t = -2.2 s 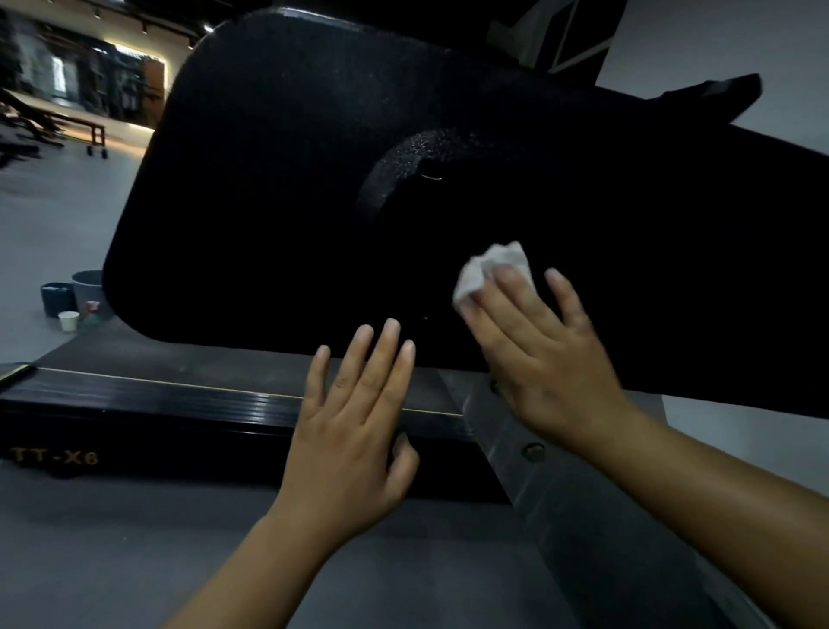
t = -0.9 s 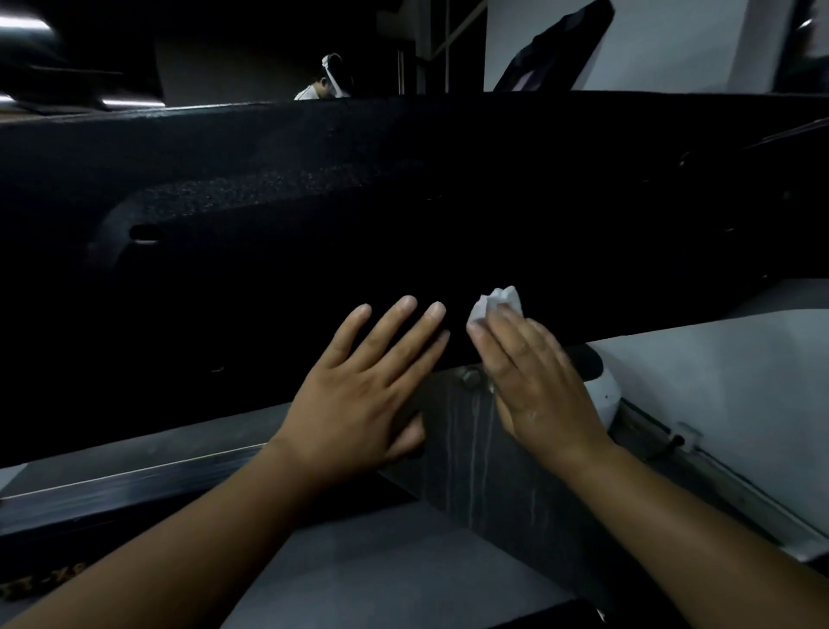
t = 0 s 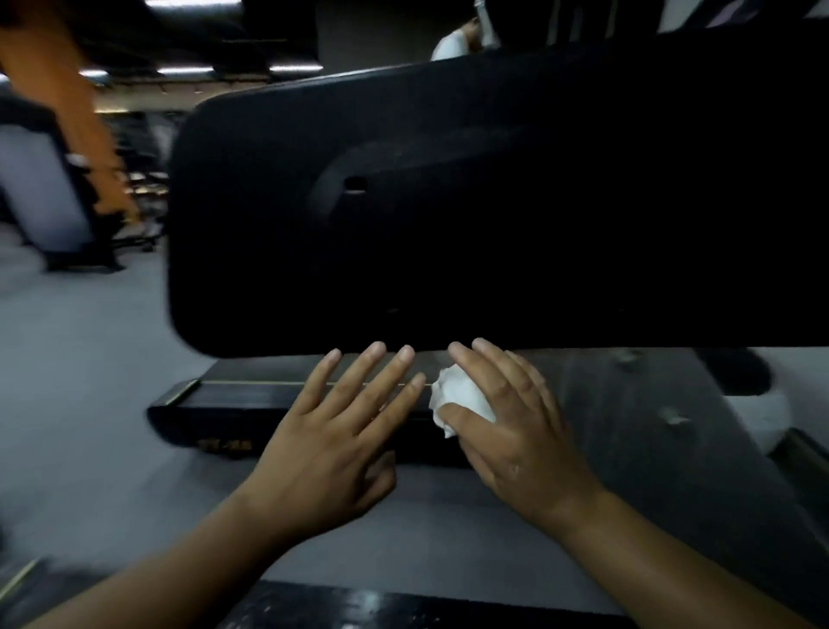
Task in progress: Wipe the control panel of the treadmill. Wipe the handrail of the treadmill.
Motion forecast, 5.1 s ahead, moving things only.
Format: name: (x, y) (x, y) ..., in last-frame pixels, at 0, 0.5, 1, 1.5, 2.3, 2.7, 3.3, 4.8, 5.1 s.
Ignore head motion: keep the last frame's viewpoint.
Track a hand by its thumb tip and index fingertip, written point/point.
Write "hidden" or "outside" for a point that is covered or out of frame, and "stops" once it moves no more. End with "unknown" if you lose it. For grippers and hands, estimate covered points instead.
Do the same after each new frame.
white cleaning wipe: (459, 397) (33, 474) outside hidden outside outside outside (124, 153) (184, 158)
left hand: (384, 450)/(410, 373) outside outside unknown
right hand: (457, 417)/(444, 410) (30, 491)/(24, 494) outside unknown

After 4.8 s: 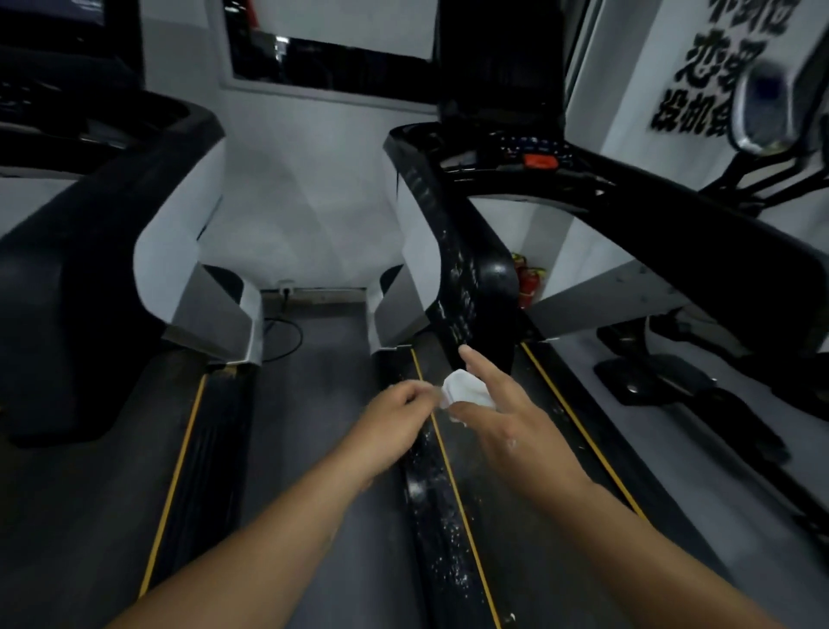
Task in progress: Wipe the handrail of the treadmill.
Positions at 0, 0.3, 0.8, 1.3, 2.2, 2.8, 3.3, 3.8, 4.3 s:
white cleaning wipe: (466, 390) (464, 326) (453, 293) (454, 262) (462, 315) (459, 335) (455, 329) stops
left hand: (442, 386)/(452, 395) (446, 327)/(447, 340) (423, 301)/(421, 298) (467, 291)/(455, 253) (482, 342)/(461, 304) (460, 332)/(463, 316) (465, 329)/(447, 319) (465, 330)/(452, 310) (461, 329)/(454, 311)
right hand: (464, 425)/(435, 400) (468, 354)/(447, 334) (466, 289)/(465, 258) (464, 262)/(465, 241) (466, 235)/(462, 227) (464, 237)/(461, 231) stops

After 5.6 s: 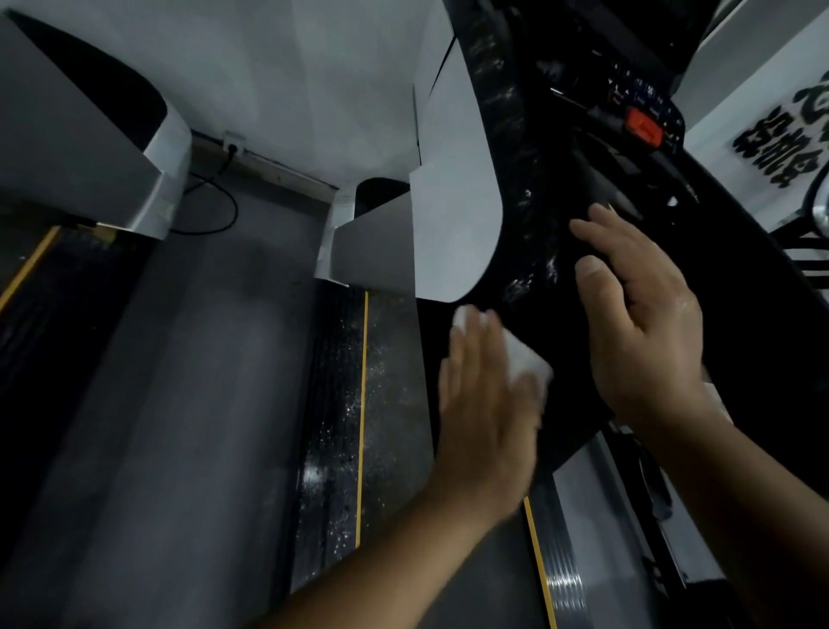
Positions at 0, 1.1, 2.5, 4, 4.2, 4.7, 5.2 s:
white cleaning wipe: (505, 353) (586, 285) (580, 186) (511, 86) (503, 124) (535, 87) (508, 69)
left hand: (527, 371)/(490, 309) (596, 307)/(585, 230) (591, 167)/(618, 159) (520, 112)/(515, 77) (499, 151)/(513, 107) (539, 87)/(558, 81) (505, 97)/(530, 72)
right hand: (596, 257)/(579, 218) (617, 247)/(613, 205) (537, 179)/(619, 141) (549, 87)/(560, 86) (538, 109)/(553, 92) (525, 104)/(566, 95) (495, 97)/(568, 67)

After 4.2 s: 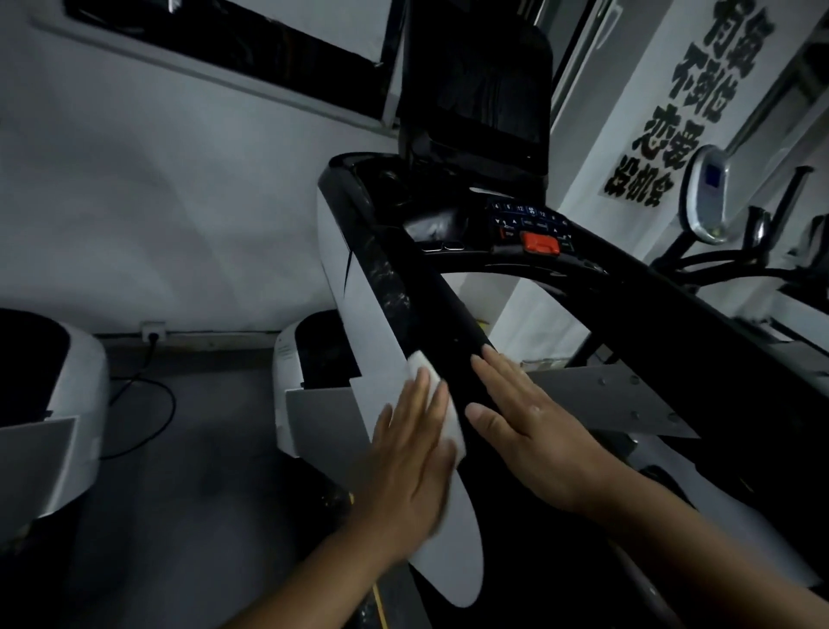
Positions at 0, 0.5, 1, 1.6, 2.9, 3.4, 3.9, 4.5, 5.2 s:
white cleaning wipe: (438, 402) (451, 330) (418, 313) (384, 276) (373, 229) (394, 276) (438, 287) (481, 370) (570, 527)
left hand: (445, 437)/(441, 378) (456, 340)/(468, 309) (425, 347)/(439, 307) (393, 300)/(393, 271) (383, 238)/(373, 212) (393, 297)/(398, 262) (445, 300)/(453, 292) (491, 378)/(496, 349) (616, 592)/(589, 491)
right hand: (470, 403)/(472, 347) (455, 395)/(483, 338) (418, 368)/(473, 302) (389, 321)/(438, 269) (384, 306)/(429, 247) (390, 318)/(434, 256) (427, 382)/(483, 308) (465, 464)/(537, 369) outside/(642, 589)

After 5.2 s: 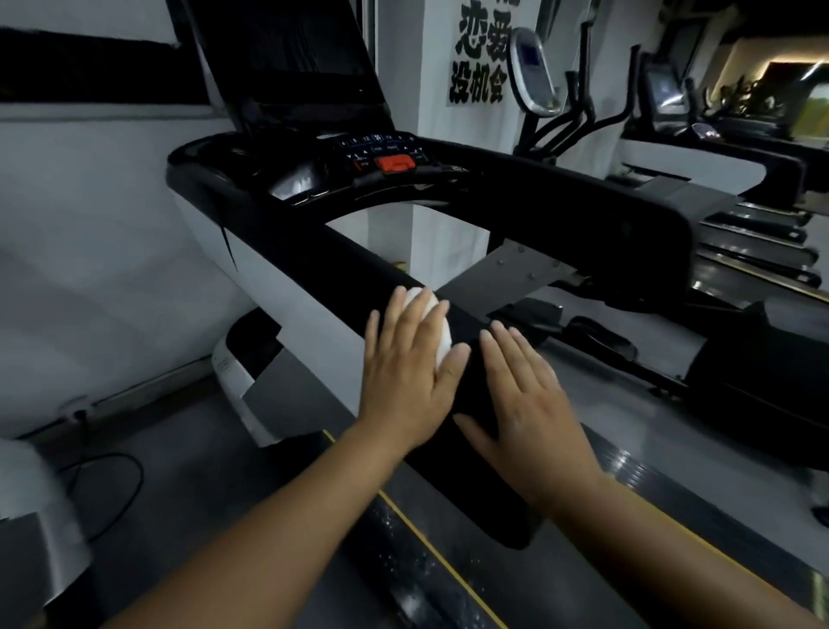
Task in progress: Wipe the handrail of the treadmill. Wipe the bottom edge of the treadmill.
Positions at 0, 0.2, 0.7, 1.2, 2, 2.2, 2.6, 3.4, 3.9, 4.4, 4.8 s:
white cleaning wipe: (431, 323) (461, 342) (454, 365) (502, 393) (501, 400) (506, 442) (633, 538) outside outside outside outside
left hand: (459, 338)/(443, 301) (466, 365)/(450, 301) (415, 359)/(427, 301) (449, 393)/(466, 327) (453, 406)/(472, 333) (460, 458)/(483, 376) (567, 575)/(605, 485) outside outside outside outside
right hand: (461, 415)/(486, 338) (471, 436)/(504, 342) (449, 352)/(463, 310) (478, 410)/(521, 343) (494, 399)/(545, 353) (498, 450)/(533, 387) (633, 543)/(648, 481) outside outside outside outside

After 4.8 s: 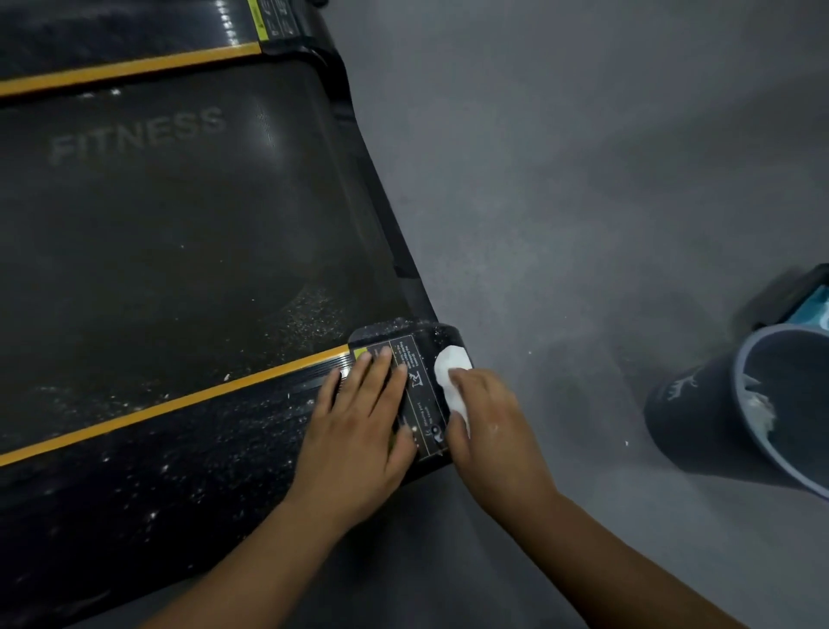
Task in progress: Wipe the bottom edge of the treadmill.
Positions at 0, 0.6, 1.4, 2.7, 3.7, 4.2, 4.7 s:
white cleaning wipe: (452, 375) (446, 329) (421, 368) (460, 350) (401, 339) (386, 339) (371, 340)
left hand: (405, 424)/(398, 369) (402, 423)/(396, 366) (403, 419)/(397, 359) (399, 418)/(396, 364) (374, 415)/(352, 354) stops
right hand: (455, 411)/(450, 380) (433, 339)/(439, 315) (421, 390)/(421, 338) (450, 367)/(460, 328) (399, 361)/(401, 322) (370, 358)/(362, 325) (382, 353)/(370, 334)

